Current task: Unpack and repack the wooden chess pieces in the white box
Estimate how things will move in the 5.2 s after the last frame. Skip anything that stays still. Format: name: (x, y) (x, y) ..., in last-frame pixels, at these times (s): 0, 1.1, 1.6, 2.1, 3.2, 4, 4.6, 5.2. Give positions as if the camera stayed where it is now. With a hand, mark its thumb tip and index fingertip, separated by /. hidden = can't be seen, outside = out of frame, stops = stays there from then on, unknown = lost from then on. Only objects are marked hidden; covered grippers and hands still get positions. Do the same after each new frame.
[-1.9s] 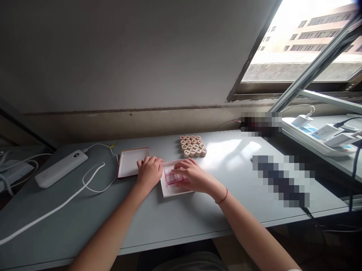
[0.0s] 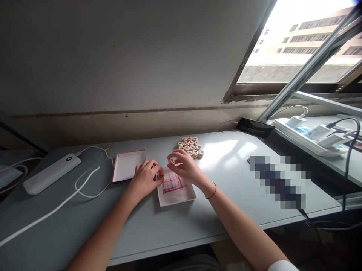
round wooden chess piece stack: (185, 139) hidden (184, 138) (177, 143) (169, 174) hidden hidden hidden
round wooden chess piece stack: (190, 139) (190, 139) (190, 139) (190, 139) (190, 139) (190, 139) (187, 139) (185, 130)
left hand: (160, 176)/(160, 176) (162, 175)/(168, 171) (163, 175)/(167, 175) (170, 165)/(168, 150) (167, 178)/(170, 170) (170, 176)/(175, 170) stops
right hand: (170, 165)/(167, 161) (183, 139)/(181, 138) (184, 142)/(182, 140) (176, 142)/(174, 139) (173, 176)/(172, 176) (191, 145)/(191, 146) (187, 139)/(187, 137) (181, 130)/(183, 128)

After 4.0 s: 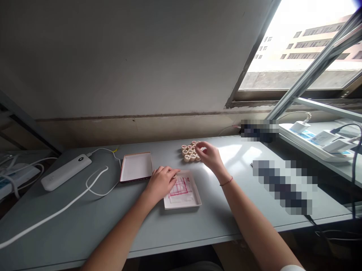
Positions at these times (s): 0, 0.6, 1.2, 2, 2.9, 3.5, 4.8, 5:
round wooden chess piece stack: (193, 144) (191, 141) (189, 133) (180, 163) (181, 173) (179, 174) stops
left hand: (175, 177)/(180, 171) (174, 177)/(180, 171) (175, 178)/(180, 170) (181, 170)/(182, 162) (180, 177)/(181, 174) (177, 179)/(180, 168) (177, 179)/(180, 172) (177, 179)/(180, 172)
right hand: (195, 147)/(195, 148) (191, 142)/(191, 140) (185, 134)/(187, 131) (183, 160)/(181, 157) (186, 169)/(183, 166) (184, 175)/(182, 178) (189, 171)/(183, 171) (188, 171)/(183, 171)

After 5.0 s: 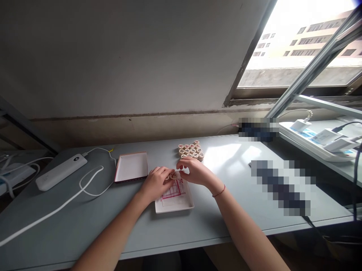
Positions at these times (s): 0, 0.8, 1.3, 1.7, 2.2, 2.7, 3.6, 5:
round wooden chess piece stack: (196, 143) (196, 143) (196, 143) (196, 143) (197, 142) (190, 140) (182, 176) (184, 176)
left hand: (172, 180)/(176, 173) (174, 180)/(176, 174) (173, 182)/(176, 174) (175, 183)/(177, 173) (177, 182)/(178, 173) (175, 174)/(175, 160) (185, 185)/(183, 184) (166, 181)/(171, 175)
right hand: (183, 172)/(179, 172) (199, 153)/(196, 152) (207, 151)/(206, 150) (208, 149)/(207, 149) (198, 139)/(200, 142) (188, 140)/(189, 145) (186, 169)/(189, 166) (180, 148)/(179, 146)

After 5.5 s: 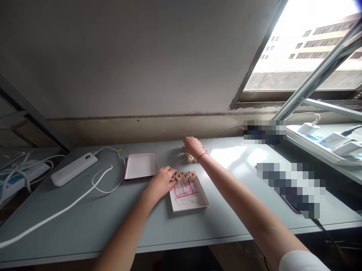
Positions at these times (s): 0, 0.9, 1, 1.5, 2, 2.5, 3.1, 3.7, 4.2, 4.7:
round wooden chess piece stack: (185, 147) (175, 162) (173, 165) (177, 188) (173, 187) (173, 186) (173, 183) (173, 183) hidden hidden
round wooden chess piece stack: (193, 147) (193, 147) (193, 147) (193, 147) (193, 147) (193, 147) (195, 146) (190, 141) (181, 162) (178, 178)
left hand: (175, 179)/(179, 174) (176, 163)/(176, 158) (178, 167)/(177, 164) (180, 195)/(178, 193) (178, 194)/(180, 188) (176, 197)/(179, 173) (176, 186)/(180, 172) (173, 181)/(178, 169) (182, 168)/(185, 160) (181, 181)/(180, 180)
right hand: (187, 147)/(185, 146) (177, 164)/(175, 163) (182, 158)/(181, 157) (187, 150)/(185, 149) (183, 147)/(181, 146) (179, 191)/(174, 191) (194, 148)/(193, 147) (187, 146)/(187, 145) (184, 164)/(184, 162) (191, 159)/(191, 157)

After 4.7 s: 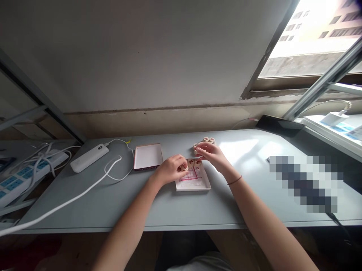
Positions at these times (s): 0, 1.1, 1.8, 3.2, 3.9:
round wooden chess piece stack: (206, 139) (206, 139) (206, 139) (204, 134) (190, 163)
left hand: (186, 171)/(186, 170) (184, 172)/(186, 173) (182, 173)/(187, 162) (191, 170)/(189, 150) (194, 165)/(193, 164)
right hand: (196, 150)/(197, 149) (192, 168)/(187, 164) (189, 173)/(186, 172) (202, 138)/(203, 136) (206, 155)/(204, 152)

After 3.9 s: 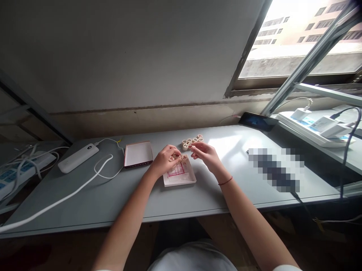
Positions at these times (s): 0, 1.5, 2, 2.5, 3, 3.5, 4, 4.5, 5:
round wooden chess piece stack: (177, 157) (180, 164) hidden hidden hidden hidden (179, 164) stops
round wooden chess piece stack: (200, 137) (200, 136) (192, 136) (186, 160) (188, 161) (187, 162) stops
round wooden chess piece stack: (185, 142) (185, 142) (185, 142) (185, 142) (185, 142) (185, 142) (183, 141) (166, 143) (163, 170)
left hand: (181, 159)/(180, 158) (183, 168)/(182, 155) (185, 160)/(181, 148) (188, 162)/(190, 161) (186, 167)/(186, 166) (178, 171)/(180, 156) (176, 170)/(177, 154) (168, 150)/(167, 140) (167, 173)/(165, 173)
right hand: (191, 149)/(190, 147) (199, 134)/(201, 135) (191, 135)/(190, 137) (196, 150)/(194, 150) (190, 161)/(189, 156) (188, 166)/(186, 167) (182, 143)/(181, 140) (165, 144)/(166, 142) (184, 160)/(184, 159)

